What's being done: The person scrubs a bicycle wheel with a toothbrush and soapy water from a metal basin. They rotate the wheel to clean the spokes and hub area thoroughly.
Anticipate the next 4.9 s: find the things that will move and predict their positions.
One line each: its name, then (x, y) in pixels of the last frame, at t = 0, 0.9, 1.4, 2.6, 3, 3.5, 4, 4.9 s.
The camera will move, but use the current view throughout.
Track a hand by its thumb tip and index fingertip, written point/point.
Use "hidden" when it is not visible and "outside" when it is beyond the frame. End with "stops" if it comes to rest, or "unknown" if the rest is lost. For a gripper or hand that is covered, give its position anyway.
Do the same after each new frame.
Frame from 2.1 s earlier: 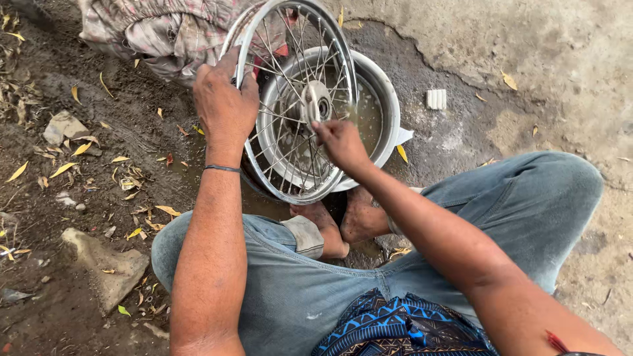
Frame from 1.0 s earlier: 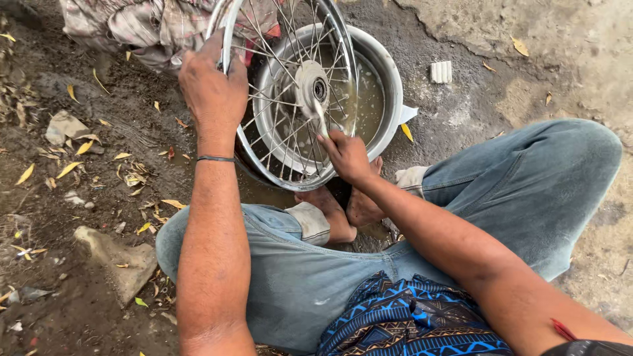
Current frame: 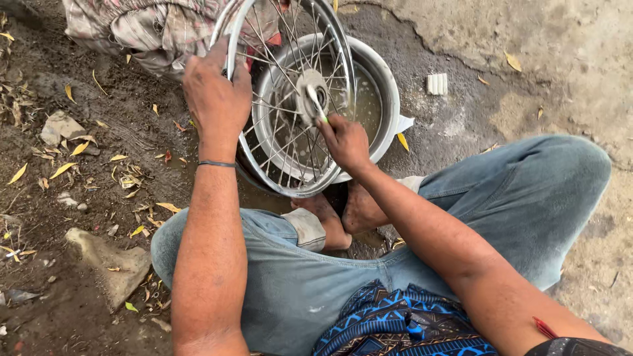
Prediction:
spoked metal wheel: (298, 94) (301, 95) (297, 92) (314, 100) (312, 104) (300, 76) (297, 83) (298, 104)
green and white toothbrush: (323, 118) (336, 124) (330, 131) (369, 128) (395, 124) (448, 96) (431, 96) (327, 118)
left hand: (239, 70)/(222, 47) (239, 71)/(219, 45) (235, 66)/(219, 38) (273, 69)/(256, 44) (285, 69)/(263, 46) (250, 60)/(239, 38) (246, 56)/(236, 34) (229, 82)/(206, 58)
right hand: (323, 127)/(333, 138) (329, 115)/(336, 129) (325, 134)/(336, 149) (374, 138)/(378, 126) (387, 124)/(384, 120) (418, 95)/(446, 81) (415, 95)/(432, 97) (331, 132)/(340, 136)

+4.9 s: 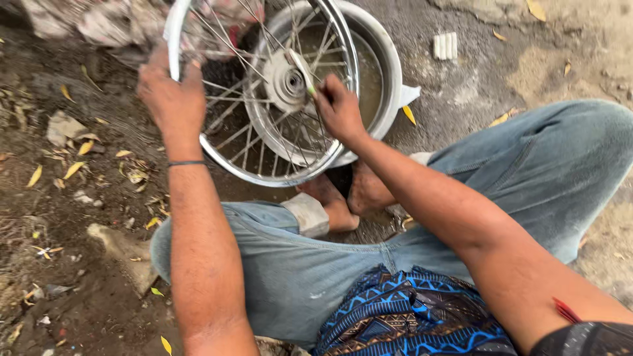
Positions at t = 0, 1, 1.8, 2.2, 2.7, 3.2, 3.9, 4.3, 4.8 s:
green and white toothbrush: (312, 89) (315, 102) (314, 98) (312, 113) (307, 116) (299, 145) (310, 115) (309, 101) (305, 105)
left hand: (194, 65)/(164, 42) (186, 68)/(174, 49) (192, 69)/(181, 51) (192, 62)/(180, 43) (195, 63)/(180, 43) (195, 58)/(178, 36) (195, 61)/(176, 39) stops
right hand: (318, 105)/(328, 107) (316, 107)/(324, 111) (317, 111)/(325, 115) (308, 119)/(312, 123) (304, 120)/(312, 126) (298, 133)/(307, 137) (310, 110)/(321, 113) stops

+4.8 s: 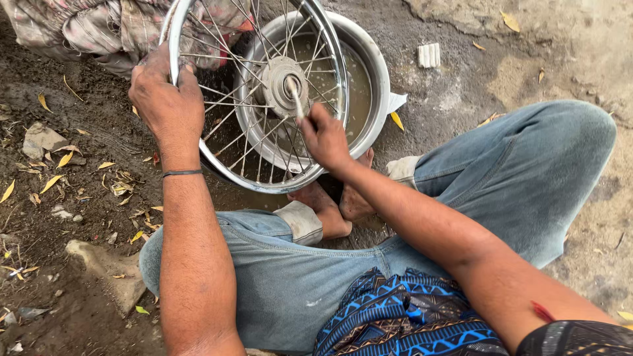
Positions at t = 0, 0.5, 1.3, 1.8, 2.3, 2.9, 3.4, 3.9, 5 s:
spoked metal wheel: (270, 84) (269, 87) (270, 88) (270, 89) (268, 89) (267, 88) (268, 87) (269, 85) (252, 50)
green and white toothbrush: (301, 117) (299, 123) (299, 123) (303, 124) (306, 125) (299, 125) (305, 126) (334, 109) (439, 64)
left hand: (187, 72)/(171, 54) (186, 71)/(172, 55) (188, 71)/(172, 53) (189, 74)/(171, 54) (186, 72)/(168, 54) (184, 73)/(168, 54) (182, 71)/(171, 53) (188, 70)/(173, 50) (215, 59)/(196, 31)
right hand: (305, 121)/(316, 126) (302, 121)/(313, 124) (303, 123)/(313, 126) (303, 123)/(312, 126) (304, 125)/(316, 130) (300, 122)/(311, 123) (303, 130)/(316, 133) (334, 116)/(337, 101) (407, 62)/(431, 61)

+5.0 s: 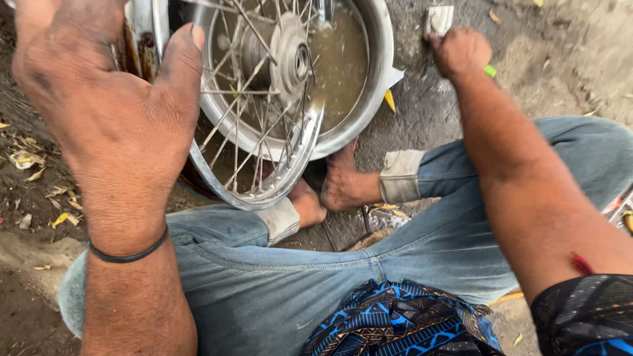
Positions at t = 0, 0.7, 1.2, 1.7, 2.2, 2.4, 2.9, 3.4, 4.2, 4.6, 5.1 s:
spoked metal wheel: (255, 57) (266, 92) (266, 86) (272, 87) (265, 80) (265, 87) (266, 93) (268, 89) (267, 89) (268, 85) (266, 92)
green and white toothbrush: (463, 51) (346, 69) (343, 60) (347, 54) (347, 65) (340, 67) (338, 71) (352, 58) (343, 70) (306, 125) (287, 136)
left hand: (185, 65)/(147, 16) (119, 59)/(101, 24) (109, 50)/(114, 48) (116, 52)/(111, 37) (114, 50)/(99, 22) (119, 55)/(109, 36) (119, 58)/(113, 58) (116, 49)/(108, 60) (122, 52)/(106, 65) (120, 55)/(113, 44) (126, 59)/(113, 48)
right hand: (426, 41)/(453, 43) (346, 76)/(338, 65) (339, 59)/(345, 56) (338, 55)/(349, 52) (338, 68)/(346, 70) (336, 74)/(350, 75) (339, 71)/(341, 73) (347, 58)/(356, 63) (345, 74)/(348, 79) (306, 115)/(308, 125) (295, 121)/(292, 130)

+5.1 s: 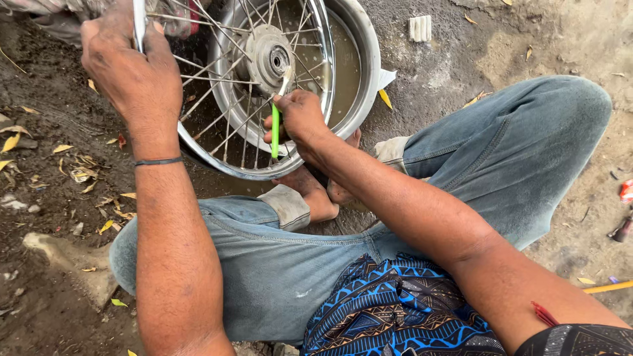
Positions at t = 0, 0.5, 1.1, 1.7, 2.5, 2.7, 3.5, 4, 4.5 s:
spoked metal wheel: (249, 57) (254, 55) (251, 59) (256, 59) (263, 54) stops
green and white toothbrush: (277, 109) (279, 109) (317, 65) (305, 95) (281, 98) (281, 94) (314, 85) (315, 85) (310, 77)
left hand: (152, 33)/(143, 23) (161, 25)/(147, 26) (161, 31)/(149, 23) (162, 32)/(151, 19) (172, 32)/outside (168, 35)/outside (161, 34)/outside (167, 35)/(149, 1) (167, 36)/(157, 1)
right hand: (281, 94)/(281, 104) (281, 100)/(285, 111) (307, 63)/(318, 66) (304, 97)/(311, 104) (279, 82)/(283, 94) (277, 84)/(281, 96) (309, 84)/(323, 84) (312, 82)/(326, 84) (306, 84)/(318, 85)

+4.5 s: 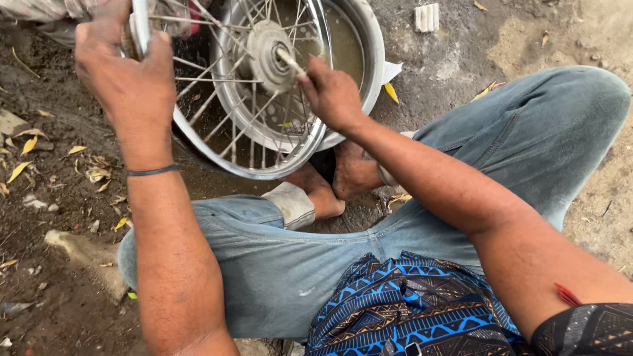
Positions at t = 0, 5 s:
green and white toothbrush: (306, 76) (252, 75)
right hand: (301, 83)/(314, 83) (271, 80)/(236, 60)

